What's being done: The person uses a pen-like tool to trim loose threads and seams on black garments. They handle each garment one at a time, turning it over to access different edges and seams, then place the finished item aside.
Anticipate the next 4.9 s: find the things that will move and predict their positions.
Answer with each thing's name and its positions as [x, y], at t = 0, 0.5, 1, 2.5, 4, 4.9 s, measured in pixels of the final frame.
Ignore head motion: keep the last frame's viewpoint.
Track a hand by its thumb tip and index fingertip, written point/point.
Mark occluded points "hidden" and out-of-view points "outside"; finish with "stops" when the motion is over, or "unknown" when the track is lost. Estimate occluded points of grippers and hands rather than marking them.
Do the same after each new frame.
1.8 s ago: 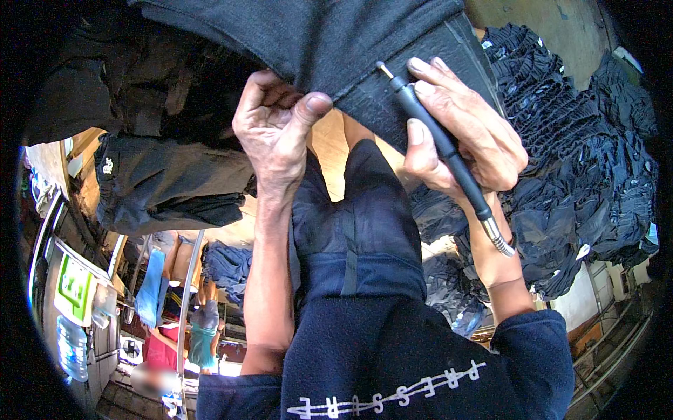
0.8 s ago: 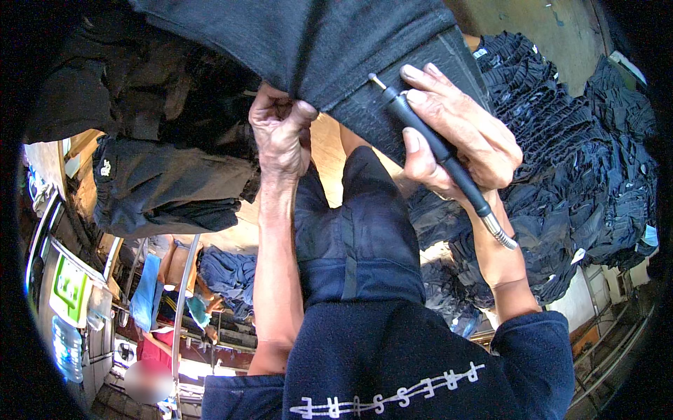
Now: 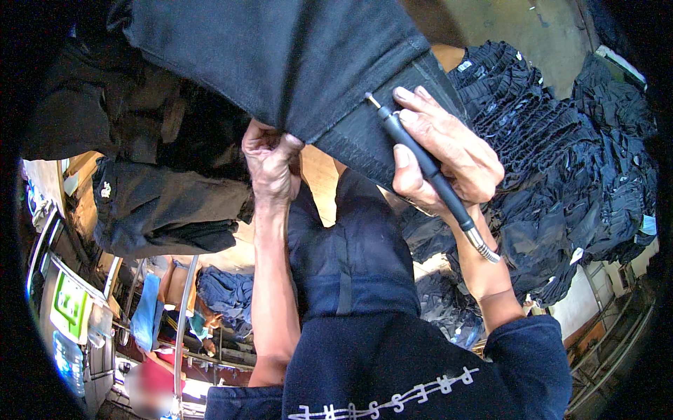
pen-like corded rotary tool: [427, 166] [434, 160] [440, 154] [492, 205] [396, 143] [453, 143]
black denim shorts: [310, 65] [310, 64] [308, 66] [349, 60] [332, 48] [300, 37]
left hand: [295, 132]/[273, 102] [293, 134]/[274, 107] [297, 136]/[272, 101] outside outside [228, 35]/[201, 23]
right hand: [401, 140]/[405, 110] [412, 132]/[420, 102] [422, 122]/[430, 92] [495, 172]/[509, 168] [344, 143]/[368, 114] [443, 98]/[450, 75]

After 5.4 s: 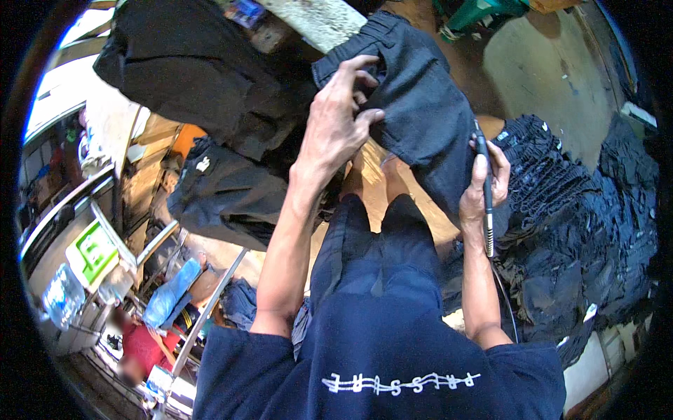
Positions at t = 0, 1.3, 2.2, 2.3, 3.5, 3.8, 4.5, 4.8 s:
pen-like corded rotary tool: [486, 178] [412, 138] [418, 135] [417, 131] [426, 126] stops
black denim shorts: [421, 110] [404, 89] [405, 89] [405, 85] [405, 80] stops
left hand: [375, 118]/[369, 71] [373, 116]/[343, 70] [372, 119]/[337, 71] stops
right hand: [483, 153]/[490, 140] [396, 126]/[392, 107] [403, 123]/[397, 104] [404, 123]/[398, 104] [410, 114]/[407, 94] [412, 111]/[410, 92] [409, 105]/[408, 86] [410, 113]/[408, 94]

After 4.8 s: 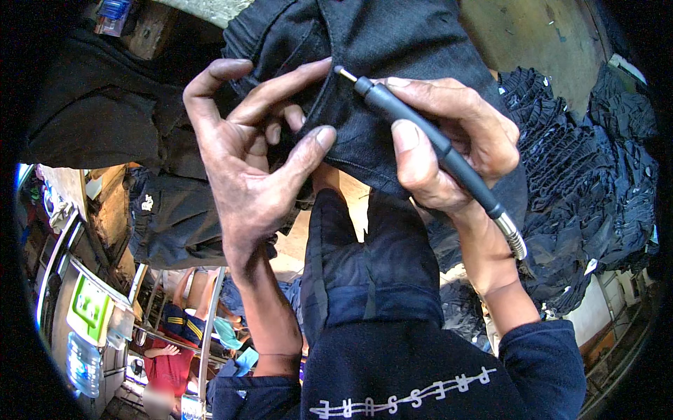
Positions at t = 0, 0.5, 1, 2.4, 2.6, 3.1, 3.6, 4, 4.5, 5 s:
pen-like corded rotary tool: [437, 147] [431, 162] [497, 211] [504, 239] [517, 224] [486, 247] [482, 247] [484, 245] [488, 243] [491, 238]
black denim shorts: [394, 55] [403, 61] [437, 119] [435, 140] [431, 150] [433, 151] [443, 168] stops
left hand: [335, 130]/[245, 60] [332, 130]/[244, 65] [367, 65]/[286, 4] [436, 203]/[413, 183] [432, 194]/[409, 190] [429, 193]/[408, 193] [428, 192]/[406, 190] stops
right hand: [407, 120]/[401, 84] [393, 138]/[382, 103] [473, 189]/[503, 177] [490, 213]/[493, 199] [502, 203]/[517, 178] [470, 225]/[473, 217] [467, 228]/[468, 219] [468, 225]/[471, 216] [474, 222]/[479, 208] [479, 217]/[485, 202]

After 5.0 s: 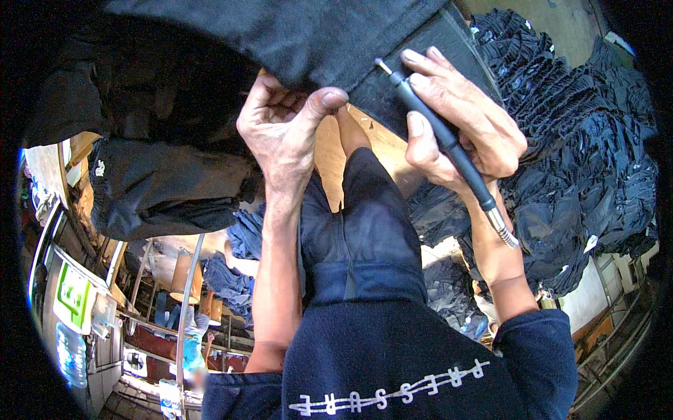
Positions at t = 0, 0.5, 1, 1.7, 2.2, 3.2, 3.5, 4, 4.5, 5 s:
pen-like corded rotary tool: [445, 140] [486, 113] [434, 148] [441, 143] [449, 137] [457, 125] [461, 124] [467, 118] [476, 106] [542, 110]
black denim shorts: [336, 37] [325, 27] [328, 30] [332, 34] [327, 37] [324, 31] [319, 26] [322, 25] [318, 23] [329, 26]
left hand: [341, 89]/[307, 81] [328, 85]/[310, 70] [329, 78]/[312, 62] [327, 81]/[308, 56] [326, 84]/[306, 57] [321, 87]/[304, 55] [322, 87]/[308, 58] [320, 87]/[304, 57] [323, 87]/[308, 61] [318, 84]/[312, 76]
right hand: [418, 108]/[417, 74] [457, 83]/[455, 49] [407, 123]/[394, 93] [417, 116]/[408, 83] [420, 109]/[415, 75] [427, 95]/[429, 64] [430, 93]/[436, 59] [435, 83]/[445, 54] [432, 76]/[458, 41] [556, 77]/[538, 41]

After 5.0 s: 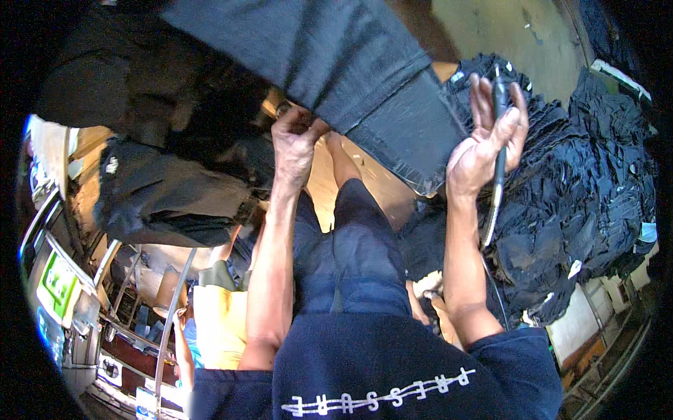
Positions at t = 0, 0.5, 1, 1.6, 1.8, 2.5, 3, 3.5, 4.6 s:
pen-like corded rotary tool: [500, 142] [435, 99] [458, 112] [505, 285] [482, 273] [483, 283] [442, 312] [407, 318] [539, 195]
black denim shorts: [336, 73] [297, 14] [326, 24] [437, 206] [412, 214] [121, 374] [143, 225] [167, 176] hidden
black denim shorts: [526, 113] [526, 113] [526, 113] [526, 113] [526, 113] [526, 113] [526, 113] [526, 113] [544, 171]
left hand: [324, 121]/[319, 114] outside outside [437, 193]/[428, 166] [404, 181]/[393, 163] [134, 371]/[126, 366] [126, 189]/[95, 193] [144, 153]/[118, 157] [430, 135]/[446, 102]
right hand: [509, 114]/[499, 86] [407, 51]/[428, 42] [452, 96]/[466, 95] [511, 268]/[520, 273] [486, 252]/[493, 248] [471, 241]/[479, 230] [425, 272]/[433, 266] [391, 274]/[398, 266] [545, 178]/[555, 184]

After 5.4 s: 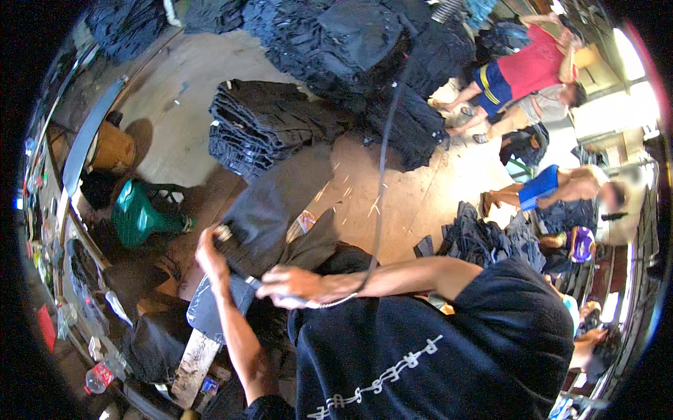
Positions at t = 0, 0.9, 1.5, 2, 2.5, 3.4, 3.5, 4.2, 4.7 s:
pen-like corded rotary tool: [276, 292] [241, 262] [247, 235] [228, 304] [228, 305] [228, 302] [228, 301] [222, 298] [218, 296]
black denim shorts: [282, 215] [242, 268] [248, 264] [231, 262] [231, 262] [235, 264] stops
left hand: [212, 246]/[213, 230] [223, 337]/[200, 347] [225, 310]/[205, 315] [224, 315]/[204, 322] [224, 316]/[202, 325] [226, 314]/[203, 327] [226, 314]/[203, 327] [222, 314]/[201, 326] [221, 312]/[200, 325]
right hand: [273, 297]/[260, 290] [241, 282]/[220, 270] [226, 248]/[223, 246] [226, 310]/[214, 314] [227, 309]/[215, 312] [224, 307]/[213, 309] [224, 307]/[213, 309] [220, 301]/[209, 302] [218, 301]/[206, 304]

